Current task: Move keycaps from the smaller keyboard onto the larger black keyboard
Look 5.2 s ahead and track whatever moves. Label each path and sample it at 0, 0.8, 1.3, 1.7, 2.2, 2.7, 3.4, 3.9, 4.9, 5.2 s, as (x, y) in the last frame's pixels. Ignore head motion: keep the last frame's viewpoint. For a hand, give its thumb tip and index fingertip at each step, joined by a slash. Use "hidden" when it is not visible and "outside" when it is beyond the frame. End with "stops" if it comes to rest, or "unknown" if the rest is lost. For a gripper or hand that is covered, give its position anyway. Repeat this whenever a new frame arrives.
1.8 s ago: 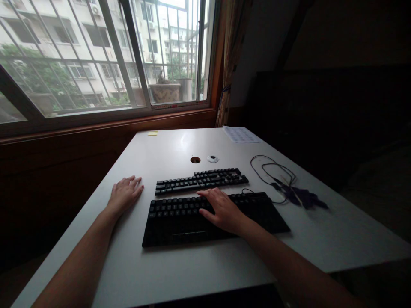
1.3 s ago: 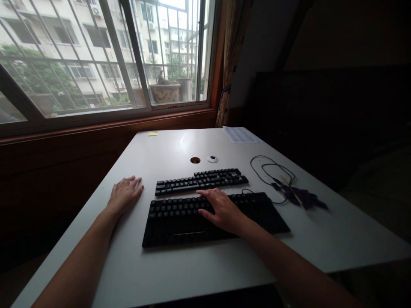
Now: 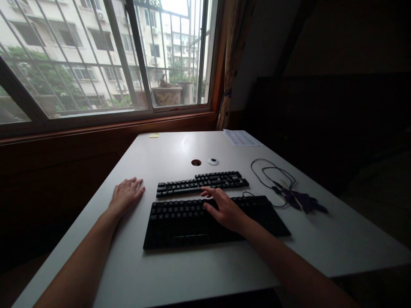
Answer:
black keycap: (196, 176) (197, 176) (193, 175) (193, 175) (193, 173) (206, 200) (208, 212) (208, 213) (209, 213) hidden
right hand: (207, 204)/(201, 190) (202, 178)/(196, 173) (198, 177)/(193, 174) (197, 172)/(192, 168) (194, 174)/(190, 172) (210, 202)/(207, 199) (211, 214)/(208, 214) (211, 215)/(208, 214) (212, 217)/(209, 211) (212, 216)/(208, 210)

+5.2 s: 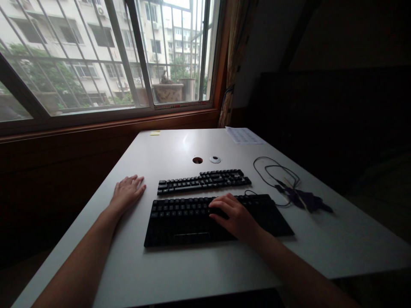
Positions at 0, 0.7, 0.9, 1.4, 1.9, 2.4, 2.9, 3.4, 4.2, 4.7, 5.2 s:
right hand: (213, 214)/(209, 209) (212, 209)/(209, 198) (212, 209)/(208, 198) (211, 211)/(208, 198) (211, 210)/(207, 199) (212, 211)/(206, 199) (214, 211)/(206, 197) stops

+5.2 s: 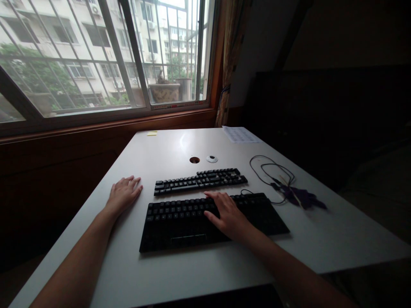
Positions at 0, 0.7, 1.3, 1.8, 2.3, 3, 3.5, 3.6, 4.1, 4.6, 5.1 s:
black keycap: (198, 173) (198, 173) (198, 173) (198, 173) (197, 174) (195, 173) (195, 171) (195, 171) (194, 169) (200, 184) (212, 210)
right hand: (209, 212)/(205, 195) (214, 205)/(208, 193) (214, 178)/(205, 171) (205, 174)/(196, 168) (202, 174)/(194, 168) (201, 168)/(195, 167) (196, 171)/(193, 170) (195, 171)/(193, 171) (195, 171)/(192, 170) (203, 185)/(202, 183) (214, 213)/(212, 210)

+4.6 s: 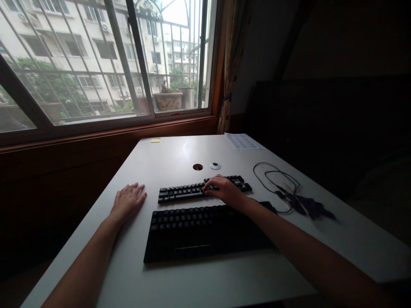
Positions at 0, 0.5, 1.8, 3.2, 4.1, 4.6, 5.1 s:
black keycap: (204, 192) (217, 219) (218, 220) hidden hidden hidden hidden
right hand: (206, 192)/(206, 191) (218, 222)/(217, 219) (226, 224)/(217, 219) (222, 227)/(215, 223) stops

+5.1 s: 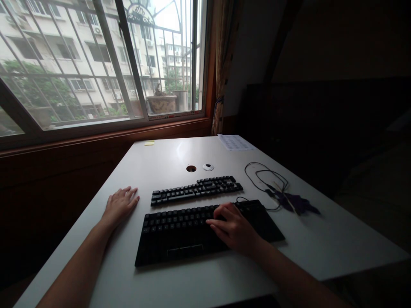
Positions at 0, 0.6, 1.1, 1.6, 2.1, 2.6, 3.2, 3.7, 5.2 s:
right hand: (214, 225)/(207, 223) (215, 225)/(208, 224) (215, 226)/(208, 224) (215, 226)/(209, 224) (215, 226)/(209, 223) (216, 225)/(210, 224) (216, 224)/(209, 221) (211, 182)/(206, 182) (203, 180)/(199, 180)

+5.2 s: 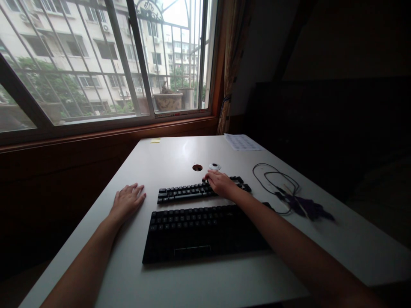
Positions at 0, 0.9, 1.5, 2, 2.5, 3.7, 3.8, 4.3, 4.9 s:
black keycap: (204, 180) (201, 178) (202, 178) (200, 174) (211, 194) (221, 220) stops
right hand: (209, 180)/(205, 179) (202, 173)/(202, 175) (201, 177)/(200, 177) (201, 175)/(199, 176) (213, 196)/(212, 194) (223, 224)/(221, 226) stops

